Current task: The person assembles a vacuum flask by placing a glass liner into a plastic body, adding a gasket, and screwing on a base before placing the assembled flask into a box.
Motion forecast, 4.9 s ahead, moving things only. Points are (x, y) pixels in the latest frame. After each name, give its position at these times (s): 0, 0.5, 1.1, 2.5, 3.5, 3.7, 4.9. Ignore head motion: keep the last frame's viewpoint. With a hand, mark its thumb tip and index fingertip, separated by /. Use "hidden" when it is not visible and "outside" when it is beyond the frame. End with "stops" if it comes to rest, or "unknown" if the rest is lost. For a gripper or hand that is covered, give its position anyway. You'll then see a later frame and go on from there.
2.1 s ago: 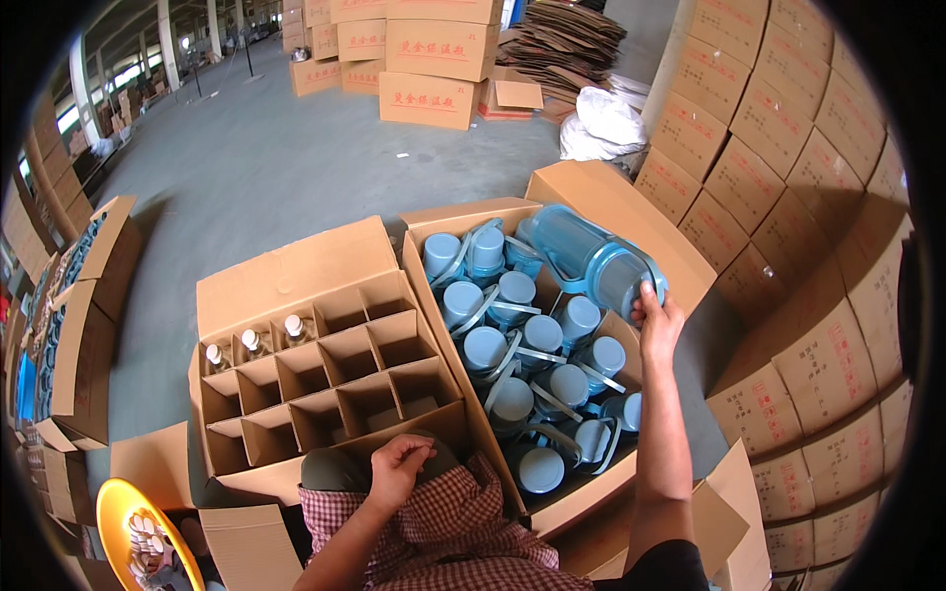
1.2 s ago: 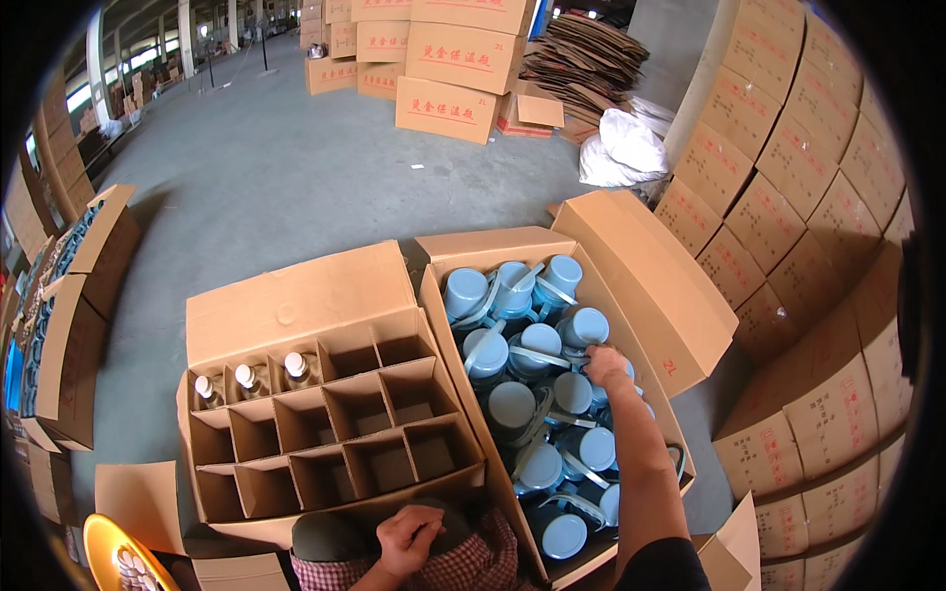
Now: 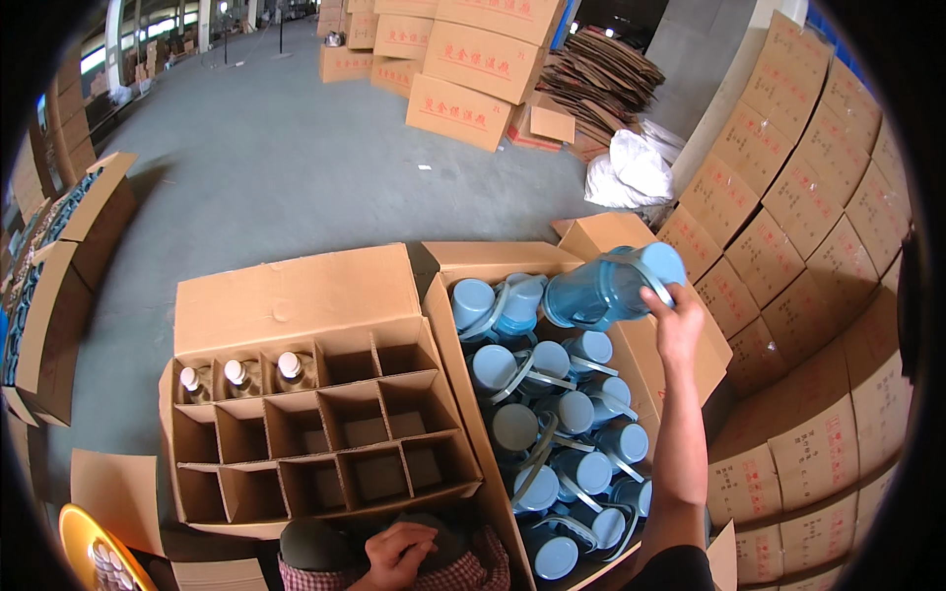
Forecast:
blue vacuum flask: (610, 288) (357, 492) (260, 561) (422, 556) outside outside (267, 540)
grey round flask base: (553, 301) (227, 447) (133, 465) (443, 448) (263, 549) (203, 555) (191, 400)
silvery glass liner: (293, 372) (293, 372) (293, 372) (293, 372) (293, 372) (293, 372) (208, 345)
left hand: (428, 540)/(431, 538) (287, 490)/(337, 479) (251, 520)/(258, 506) (383, 517)/(394, 509) (224, 582)/(202, 509) outside/(166, 545) (201, 405)/(228, 390)
right hand: (646, 293)/(658, 300) outside outside (334, 540)/(380, 532) (319, 509)/(327, 543) (220, 477)/(231, 514) (219, 352)/(188, 287)

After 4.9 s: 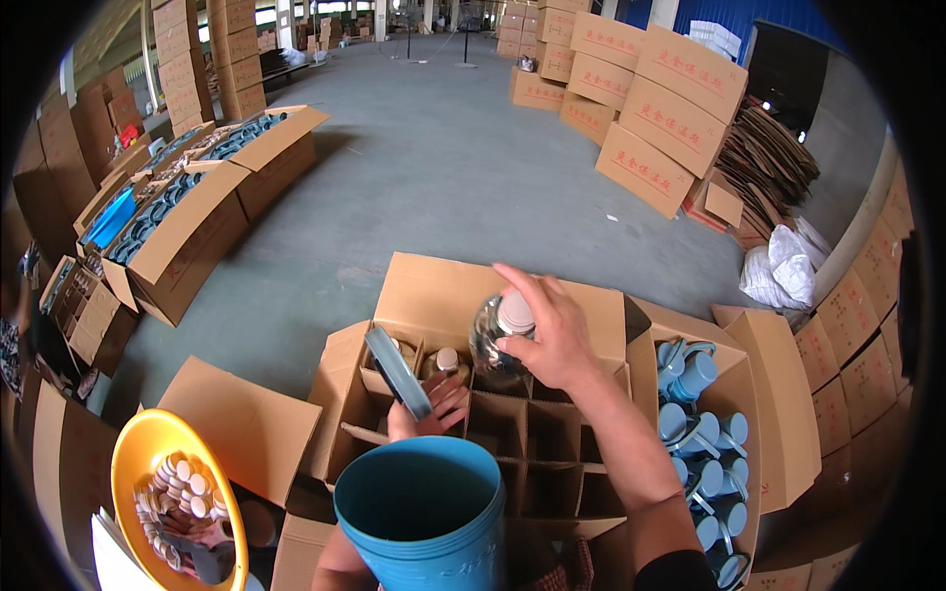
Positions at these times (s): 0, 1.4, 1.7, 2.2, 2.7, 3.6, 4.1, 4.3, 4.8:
blue vacuum flask: (424, 525) (510, 547) (515, 557) (505, 561) (491, 559) (495, 547) (507, 556) (524, 552) (555, 540)
grey round flask base: (398, 371) (565, 537) (588, 545) (573, 554) (547, 541) (550, 538) (554, 545) (588, 527) (602, 540)
silvery glass liner: (501, 334) (583, 571) hidden hidden hidden hidden hidden hidden hidden
left hand: (411, 380)/(443, 375) (530, 586)/(520, 499) outside/(578, 552) outside/(560, 570) (545, 577)/(521, 554) (544, 567)/(548, 542) (530, 567)/(543, 542) (588, 554)/(585, 533) (506, 503)/(547, 491)
right hand: (506, 344)/(505, 274) (661, 451)/(609, 412) (675, 516)/(625, 497) (638, 551)/(619, 527) (608, 513)/(588, 513) (637, 511)/(552, 485) (654, 521)/(566, 511) (668, 472)/(588, 487) (687, 529)/(621, 549)

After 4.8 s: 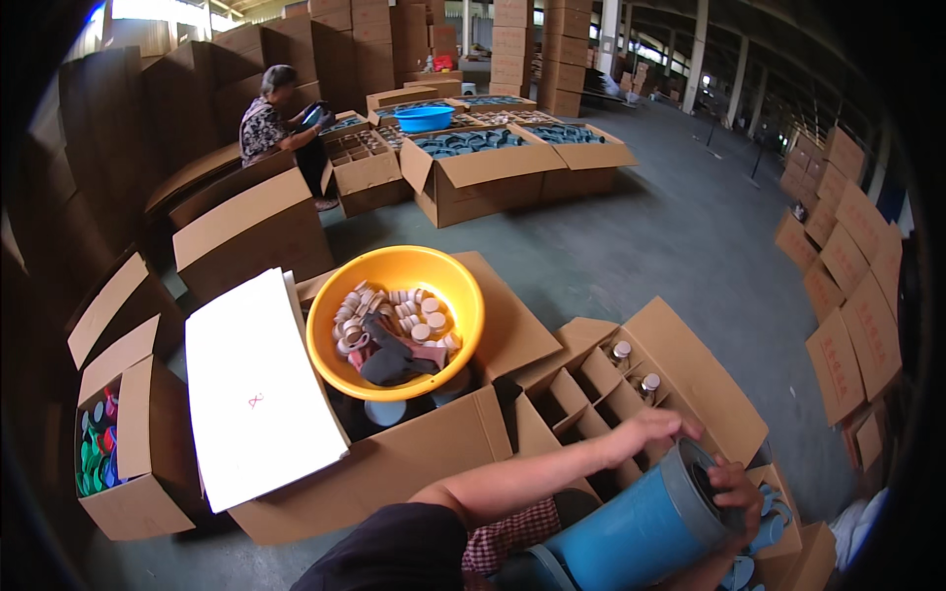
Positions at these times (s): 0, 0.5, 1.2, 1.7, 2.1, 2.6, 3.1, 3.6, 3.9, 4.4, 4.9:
blue vacuum flask: (628, 535) (610, 556) outside (575, 582) (583, 566) (592, 565) (596, 563) (600, 563) (602, 564) (605, 552) (588, 520)
grey round flask base: (704, 492) (687, 530) outside outside (658, 548) (672, 547) (681, 540) (685, 539) (690, 541) (690, 520) (633, 443)
left hand: (676, 433)/(691, 450) (679, 543)/(683, 557) (652, 535)/(658, 548) (641, 524)/(648, 537) (642, 520)/(648, 532) (644, 522)/(650, 534) (642, 520)/(648, 531) (642, 521)/(648, 532) (646, 523)/(650, 534) (636, 514)/(639, 523) (608, 479)/(618, 484)
right hand: (752, 504)/(713, 500) (712, 543)/(693, 517) outside (679, 588)/(675, 562) (740, 528)/(712, 535) (747, 526)/(723, 531) (744, 528)/(728, 527) (746, 526)/(730, 526) (750, 531)/(738, 528) (734, 525)/(728, 500) outside

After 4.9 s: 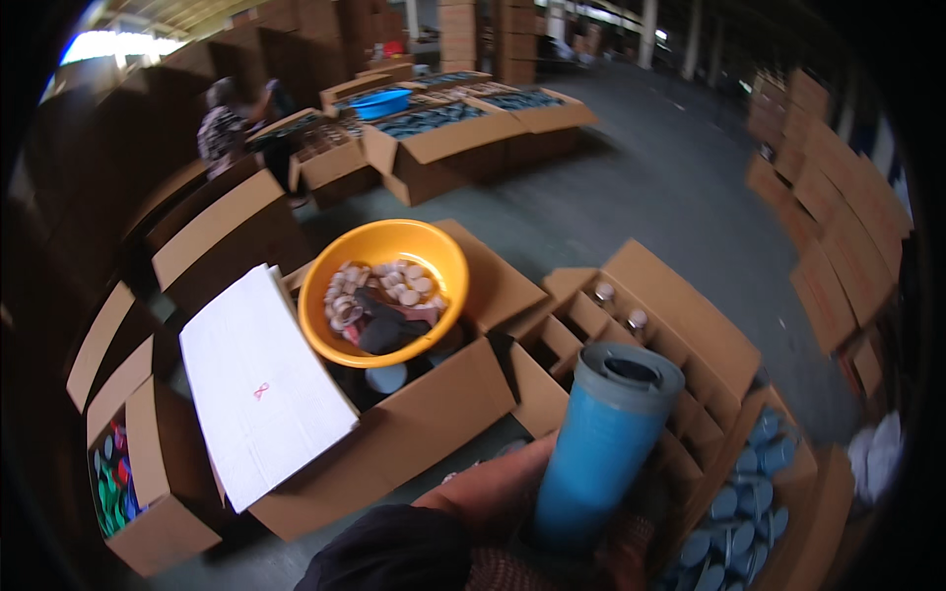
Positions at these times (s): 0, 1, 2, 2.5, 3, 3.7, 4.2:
blue vacuum flask: (599, 455) (609, 451) (796, 482) (785, 483) stops
blue vacuum flask: hidden (776, 451) (776, 451) (776, 451) (778, 452) (821, 427) (619, 423)
grey round flask base: hidden hidden hidden hidden hidden (789, 365) (638, 308)
left hand: (611, 412)/(621, 416) (566, 406)/(580, 415) (616, 479)/(620, 475) (613, 477)/(618, 475) (609, 477)/(617, 475) (642, 456)/(645, 453) (585, 373)/(600, 386)
right hand: (593, 582)/(607, 553) (596, 566)/(609, 563) (802, 483)/(808, 481) (776, 494)/(788, 477) (771, 471)/(782, 458) (864, 448)/(866, 458) (597, 548)/(620, 540)

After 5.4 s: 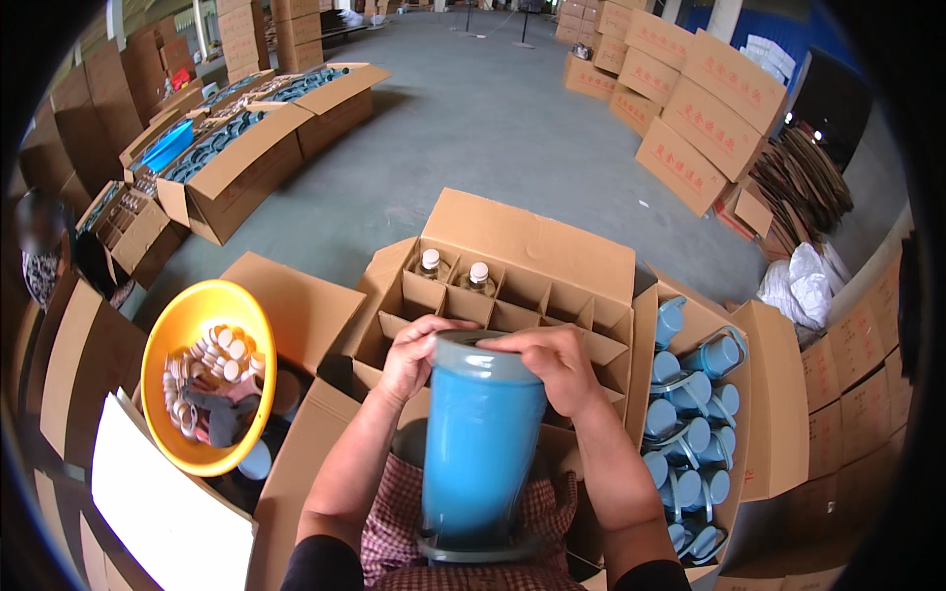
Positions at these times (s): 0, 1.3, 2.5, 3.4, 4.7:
blue vacuum flask: (480, 448) (444, 419) (444, 419) (507, 457) (484, 451)
grey round flask base: (489, 353) (383, 289) (459, 266) (570, 352) (539, 359)
silvery glass liner: (476, 281) (472, 280) (548, 362) hidden hidden
left hand: (438, 337)/(453, 329) (387, 299)/(415, 299) (441, 252)/(484, 249) (542, 408)/(559, 350) (490, 355)/(514, 356)
right hand: (525, 344)/(492, 349) (478, 287)/(475, 261) (570, 366)/(546, 344) (649, 373)/(613, 351) (629, 351)/(560, 331)

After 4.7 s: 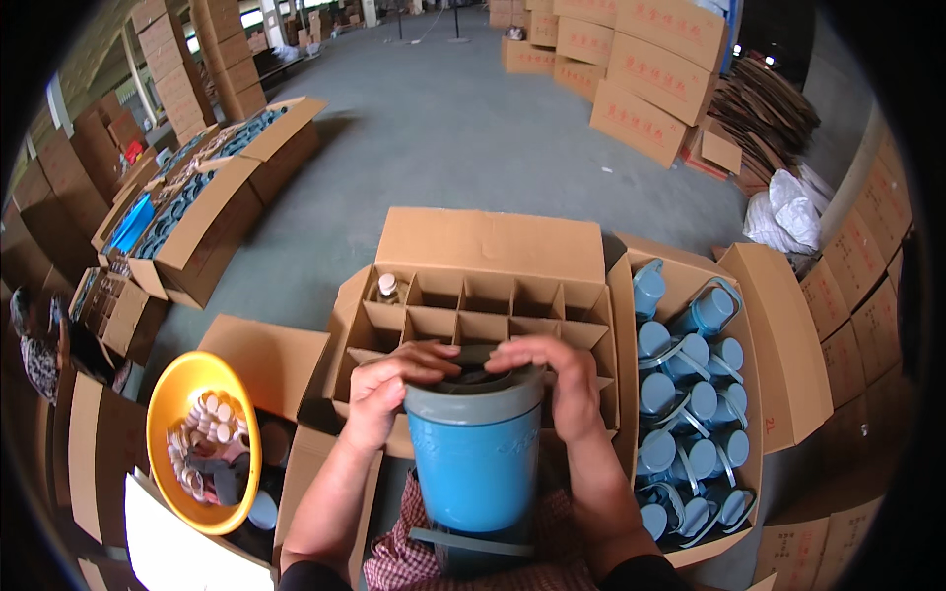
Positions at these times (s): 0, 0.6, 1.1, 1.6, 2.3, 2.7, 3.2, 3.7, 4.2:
blue vacuum flask: (475, 465) (484, 444) (499, 453) (518, 479) (461, 463) (437, 451) (487, 432) (715, 345) (703, 309)
grey round flask base: (473, 381) (495, 374) (504, 368) (520, 444) (466, 386) (398, 366) (448, 351) (674, 295) hidden
left hand: (409, 392)/(447, 382) (481, 399)/(474, 377) (503, 400)/(496, 381) (487, 390)/(520, 387) (443, 418)/(473, 412) (392, 443)/(421, 437) (442, 425)/(470, 427) (629, 362)/(638, 373) (588, 431)/(594, 431)
right hand: (574, 354)/(503, 341) (587, 328)/(497, 311) (583, 320)/(499, 336) (612, 418)/(554, 432) (614, 484)/(586, 411) (559, 581)/(554, 554) (559, 587)/(561, 570) (799, 423)/(779, 440) (730, 311)/(735, 321)

